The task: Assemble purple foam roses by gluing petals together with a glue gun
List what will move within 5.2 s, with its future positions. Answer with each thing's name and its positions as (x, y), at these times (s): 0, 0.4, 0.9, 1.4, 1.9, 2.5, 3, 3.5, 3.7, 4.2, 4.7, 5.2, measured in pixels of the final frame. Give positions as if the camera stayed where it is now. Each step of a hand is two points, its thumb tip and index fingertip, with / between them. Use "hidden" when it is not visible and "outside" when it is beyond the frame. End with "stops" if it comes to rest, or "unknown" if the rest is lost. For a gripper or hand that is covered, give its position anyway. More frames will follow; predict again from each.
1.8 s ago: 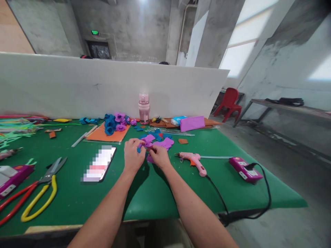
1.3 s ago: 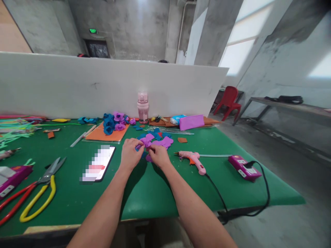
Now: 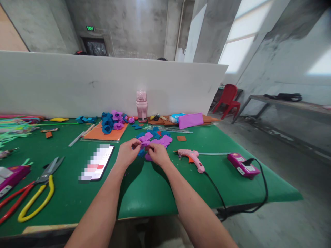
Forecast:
left hand: (141, 145)/(142, 145) (142, 144)/(143, 146) (141, 145)/(142, 146) (143, 143)/(143, 138) (142, 144)/(145, 142) (139, 138)/(139, 142) (140, 140)/(137, 143) (135, 136)/(136, 141) (136, 134)/(141, 141) (146, 142)/(145, 144) (137, 137)/(138, 143) (141, 140)/(140, 144)
right hand: (149, 150)/(145, 151) (149, 150)/(145, 151) (148, 150)/(144, 152) (149, 145)/(145, 147) (146, 147)/(143, 150) (147, 145)/(145, 148) (147, 146)/(145, 150) (151, 144)/(148, 145) (152, 144)/(148, 145) (150, 146)/(146, 146) (147, 149)/(146, 150) (148, 148)/(146, 151)

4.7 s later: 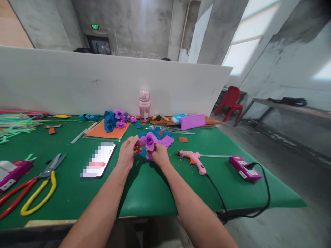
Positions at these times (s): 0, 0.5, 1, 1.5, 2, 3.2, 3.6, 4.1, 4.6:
left hand: (140, 136)/(140, 142) (144, 139)/(142, 144) (141, 137)/(142, 142) (152, 145)/(152, 145) (147, 142)/(144, 146) (147, 140)/(145, 146) (148, 141)/(146, 148) stops

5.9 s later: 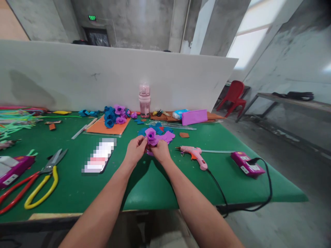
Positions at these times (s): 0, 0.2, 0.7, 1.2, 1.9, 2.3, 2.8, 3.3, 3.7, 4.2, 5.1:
left hand: (150, 137)/(148, 145) (149, 137)/(147, 144) (144, 133)/(145, 141) (148, 137)/(147, 143) (148, 138)/(147, 141) (147, 138)/(146, 140) (145, 137)/(143, 140) (145, 136)/(144, 140) (148, 138)/(146, 142) (150, 140)/(147, 143) (141, 133)/(139, 139)

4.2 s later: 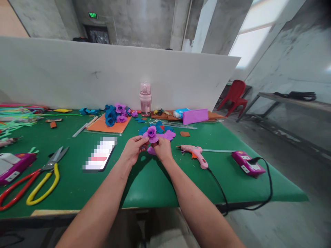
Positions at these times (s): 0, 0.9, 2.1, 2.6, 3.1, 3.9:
purple foam rose: (152, 134) (149, 135) (155, 133) (148, 131) (144, 128) (147, 128)
left hand: (151, 139)/(148, 142) (142, 131)/(140, 138) (142, 132)/(143, 135) (149, 137)/(148, 142) (146, 135)/(144, 137) (149, 137)/(147, 139)
right hand: (153, 141)/(151, 144) (151, 142)/(150, 147) (149, 137)/(148, 140) (149, 138)/(145, 144) (148, 136)/(144, 142) (197, 156)/(201, 160)

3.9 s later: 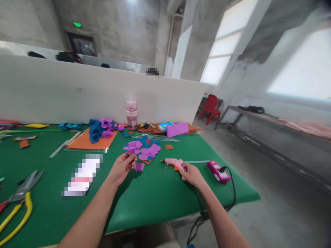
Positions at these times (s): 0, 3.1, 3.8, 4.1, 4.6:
pink hot glue gun: (177, 165) (149, 158) stops
right hand: (179, 169)/(182, 172) (152, 169)/(149, 162) (150, 170)/(148, 164) stops

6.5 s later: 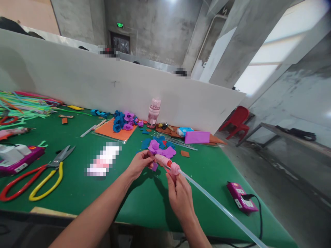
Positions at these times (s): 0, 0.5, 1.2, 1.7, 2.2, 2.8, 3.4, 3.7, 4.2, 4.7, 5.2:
pink hot glue gun: (168, 165) (191, 165) (192, 168) (198, 171) stops
right hand: (168, 177)/(167, 168) (187, 173)/(186, 173) (187, 165)/(188, 165) (163, 151)/(161, 158) (163, 150)/(160, 156) (156, 154)/(160, 157) (157, 154)/(160, 157) (158, 154)/(161, 157) (161, 154)/(162, 155) (161, 152)/(159, 156) (154, 154)/(159, 156)

